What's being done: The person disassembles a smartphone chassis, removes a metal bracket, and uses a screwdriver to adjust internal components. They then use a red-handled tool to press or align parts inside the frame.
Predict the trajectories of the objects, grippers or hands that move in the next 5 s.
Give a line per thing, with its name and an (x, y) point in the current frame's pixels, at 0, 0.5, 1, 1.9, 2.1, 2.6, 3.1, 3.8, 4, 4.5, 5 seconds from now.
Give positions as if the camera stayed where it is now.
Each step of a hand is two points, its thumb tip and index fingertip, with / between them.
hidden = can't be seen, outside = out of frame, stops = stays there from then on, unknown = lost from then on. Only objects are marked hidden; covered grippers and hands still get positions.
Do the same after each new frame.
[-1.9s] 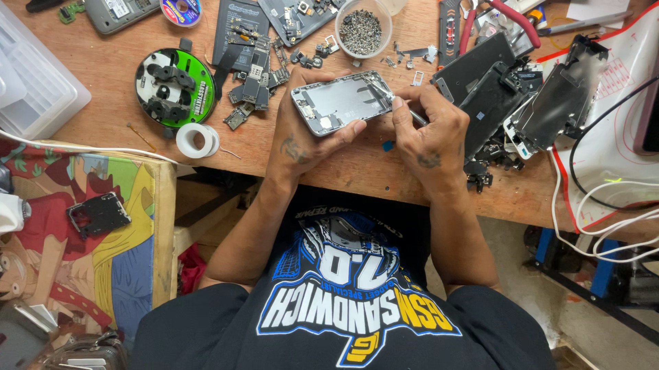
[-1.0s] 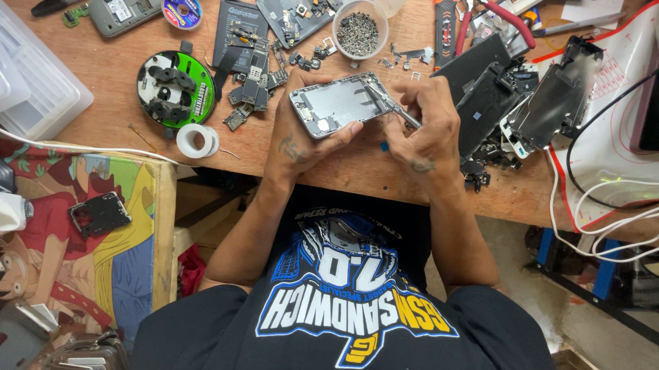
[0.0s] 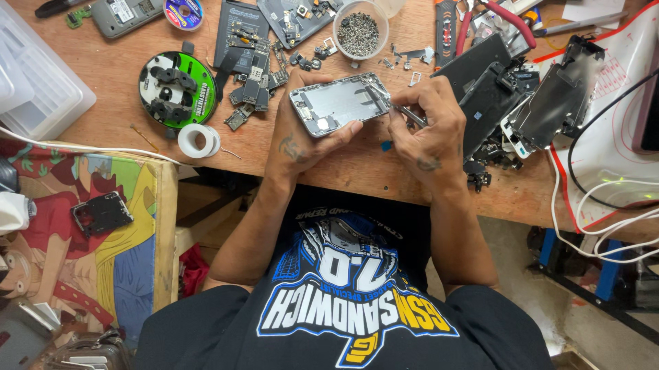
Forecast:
silver smartphone chassis: (341, 104) (341, 102) (342, 102) (341, 103) (340, 101) (335, 90) (347, 99) (332, 80) (328, 80) (325, 80) (310, 83)
red-capped precision screwdriver: (408, 113) (411, 112) (411, 112) (404, 110) (409, 103) (409, 89) (416, 78) (409, 97) (392, 111) (393, 96) (396, 80)
left hand: (359, 125)/(328, 81) (359, 123)/(331, 79) (359, 124)/(331, 81) (359, 125)/(331, 79) (353, 126)/(335, 73) (331, 99)/(333, 70) (342, 111)/(352, 90) (327, 91)/(324, 73) (320, 91)/(319, 86) (317, 88)/(319, 89) (301, 89)/(306, 92)
right hand: (394, 110)/(397, 100) (399, 109)/(400, 99) (399, 109)/(400, 98) (390, 102)/(395, 95) (396, 95)/(400, 89) (403, 91)/(410, 73) (411, 82)/(418, 67) (398, 98)/(404, 86) (386, 113)/(384, 102) (391, 99)/(398, 94) (393, 83)/(395, 75)

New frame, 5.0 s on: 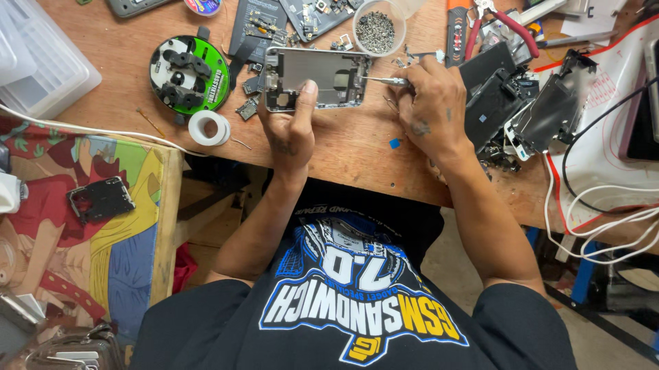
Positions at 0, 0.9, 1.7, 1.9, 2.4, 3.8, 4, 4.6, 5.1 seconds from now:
silver smartphone chassis: (317, 79) (323, 83) (333, 91) (337, 93) (337, 89) (339, 94) stops
red-capped precision screwdriver: (398, 82) (400, 22) (381, 79) (374, 73) (371, 78) (375, 100) (373, 100) (378, 100) (367, 101)
left hand: (309, 85)/(313, 88) (311, 87)/(317, 92) (329, 102)/(313, 47) (340, 116)/(327, 63) (336, 111)/(326, 63) (351, 133)/(335, 60) (349, 135)/(335, 62) (354, 136)/(336, 61) (359, 140)/(336, 67)
right hand: (396, 85)/(398, 76) (398, 28)/(405, 31) (371, 83)/(369, 71) (368, 82)/(373, 73) (368, 88)/(368, 73) (367, 89)/(379, 67) (365, 89)/(379, 72) (371, 86)/(379, 70) (368, 95)/(357, 79)

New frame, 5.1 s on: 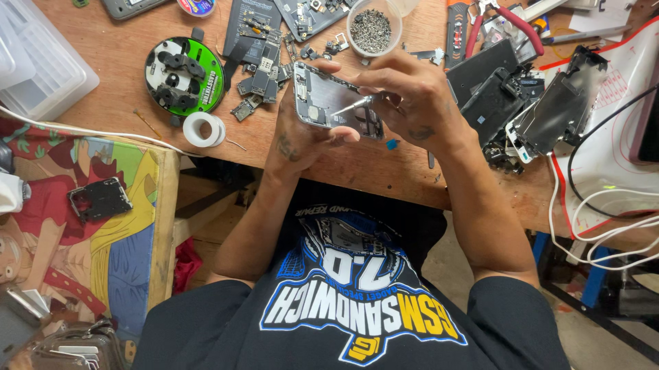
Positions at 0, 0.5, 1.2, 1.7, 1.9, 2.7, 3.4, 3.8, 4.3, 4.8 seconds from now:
silver smartphone chassis: (337, 100) (336, 100) (339, 96) (334, 93) (332, 93) (336, 103) (318, 98) (324, 97) (326, 102) (329, 100)
red-capped precision screwdriver: (367, 102) (365, 102) (365, 95) (396, 45) (405, 47) (432, 48) (473, 75) (434, 90) (430, 83) (435, 77)
left hand: (358, 142)/(335, 67) (353, 142)/(337, 66) (347, 133)/(340, 63) (325, 114)/(322, 57) (320, 114)/(321, 59) (353, 122)/(324, 76) (326, 104)/(320, 73) (333, 88)/(346, 84) (346, 96)/(324, 79) (346, 105)/(330, 77)
right hand: (368, 95)/(357, 80) (371, 95)/(350, 86) (365, 100)/(366, 86) (394, 61)/(391, 50) (409, 58)/(415, 43) (440, 65)/(446, 45) (450, 73)/(452, 65) (418, 88)/(435, 74) (420, 78)/(450, 53) (427, 74)/(462, 41)

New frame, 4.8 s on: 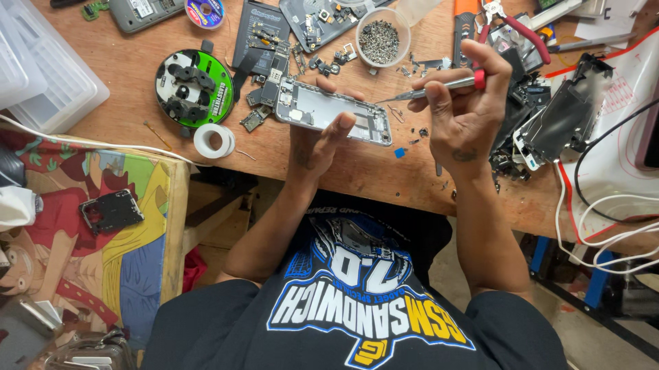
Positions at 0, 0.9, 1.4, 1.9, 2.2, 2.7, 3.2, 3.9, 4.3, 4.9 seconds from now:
silver smartphone chassis: (333, 111) (343, 115) (343, 114) (346, 117) (345, 119) (346, 120) (346, 123) (352, 121) (354, 118) (358, 113)
red-capped precision screwdriver: (438, 88) (460, 86) (459, 86) (499, 84) (421, 115) (405, 144) (405, 142) (405, 127) (402, 123) (407, 113)
left hand: (349, 116)/(333, 88) (367, 134)/(339, 83) (370, 139)/(338, 83) (377, 142)/(343, 92) (372, 145)/(348, 94) (367, 148)/(351, 95) (371, 149)/(354, 97) (375, 145)/(353, 93) (377, 143)/(362, 89) (382, 139)/(366, 83)
right hand: (430, 86)/(463, 53) (454, 78)/(486, 52) (454, 79)/(490, 52) (484, 74)/(530, 33) (405, 115)/(409, 99) (409, 124)/(395, 94) (403, 130)/(396, 91) (407, 126)/(392, 113) (412, 125)/(395, 118) (409, 116)/(409, 111)

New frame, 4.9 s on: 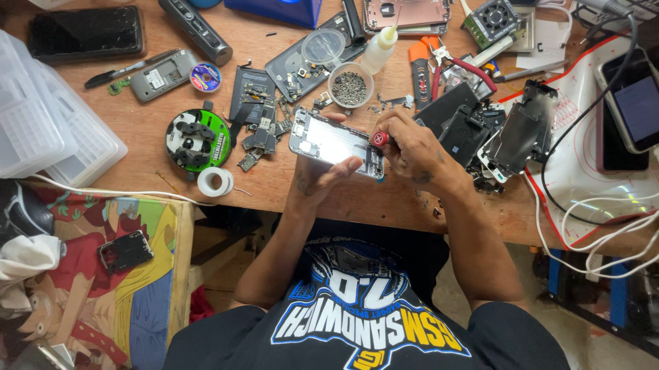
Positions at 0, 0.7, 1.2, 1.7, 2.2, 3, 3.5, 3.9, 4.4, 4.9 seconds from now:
red-capped precision screwdriver: (379, 140) (380, 135) (381, 130) (389, 123) (382, 133) (386, 121) (384, 133) (380, 136) (385, 131) (386, 128)
left hand: (359, 163)/(341, 119) (363, 161)/(342, 115) (363, 155)/(346, 117) stops
right hand: (382, 142)/(380, 137) (380, 136)/(372, 131) (382, 133)/(383, 125) (379, 126)/(383, 123) (379, 137)/(371, 129) (376, 123)/(378, 124) (381, 133)/(372, 123) (388, 136)/(376, 124) (385, 132)/(377, 124) (385, 128)/(379, 124)

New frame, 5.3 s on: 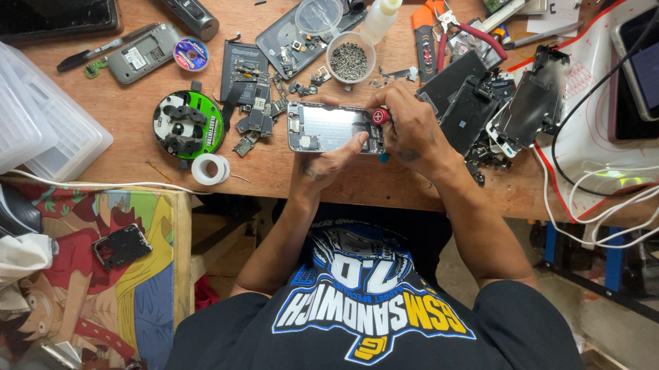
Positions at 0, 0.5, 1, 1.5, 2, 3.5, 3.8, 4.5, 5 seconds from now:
red-capped precision screwdriver: (379, 117) (377, 115) (382, 109) (365, 129) (361, 129) (367, 144) (373, 151) (375, 151) (411, 111)
left hand: (364, 134)/(337, 99) (359, 128)/(333, 93) (360, 127)/(337, 96) (347, 122)/(333, 97) (342, 123)/(335, 101) (355, 137)/(341, 101) (356, 148)/(347, 104) (355, 139)/(351, 106) (349, 137)/(336, 94)
right hand: (392, 115)/(375, 106) (377, 115)/(369, 103) (370, 113)/(366, 105) (376, 122)/(372, 111) (369, 119)/(368, 109) (359, 121)/(359, 113) (366, 136)/(363, 122) (371, 133)/(356, 118) (384, 105)/(379, 96)

